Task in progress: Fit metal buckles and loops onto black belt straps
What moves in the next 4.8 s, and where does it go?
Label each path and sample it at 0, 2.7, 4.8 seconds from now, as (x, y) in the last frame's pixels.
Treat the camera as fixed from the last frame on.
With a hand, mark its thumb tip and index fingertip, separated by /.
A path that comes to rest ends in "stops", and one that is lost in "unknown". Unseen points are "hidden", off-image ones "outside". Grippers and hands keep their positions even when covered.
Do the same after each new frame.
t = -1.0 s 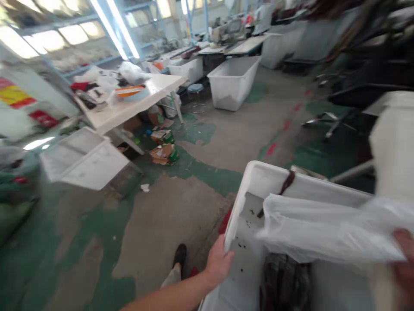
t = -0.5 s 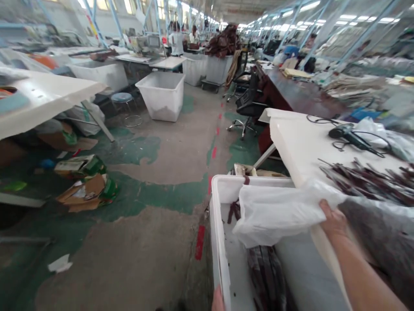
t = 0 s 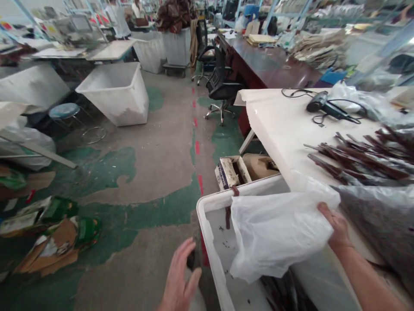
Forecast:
translucent white bag of metal buckles: (343, 226) outside outside
left hand: (203, 256)/(201, 233) (210, 173)/(210, 177) outside
right hand: (315, 195)/(315, 209) (328, 197)/(327, 196) unknown

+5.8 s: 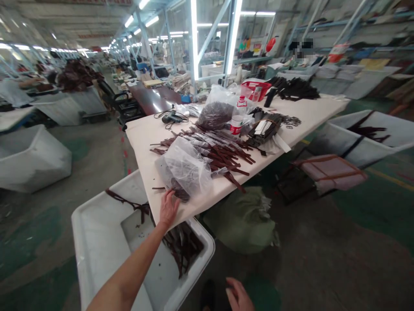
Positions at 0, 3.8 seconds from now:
translucent white bag of metal buckles: (183, 168) (158, 111)
left hand: (177, 198)/(174, 191) (176, 161)/(172, 158)
right hand: (226, 285)/(224, 279) (167, 103)/(169, 104)

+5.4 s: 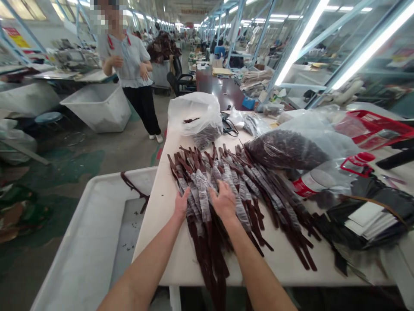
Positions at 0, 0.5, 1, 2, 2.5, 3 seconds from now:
bunch of dark brown straps with white labels: (217, 197) (215, 195) (213, 193) (215, 200) (207, 204) (191, 196)

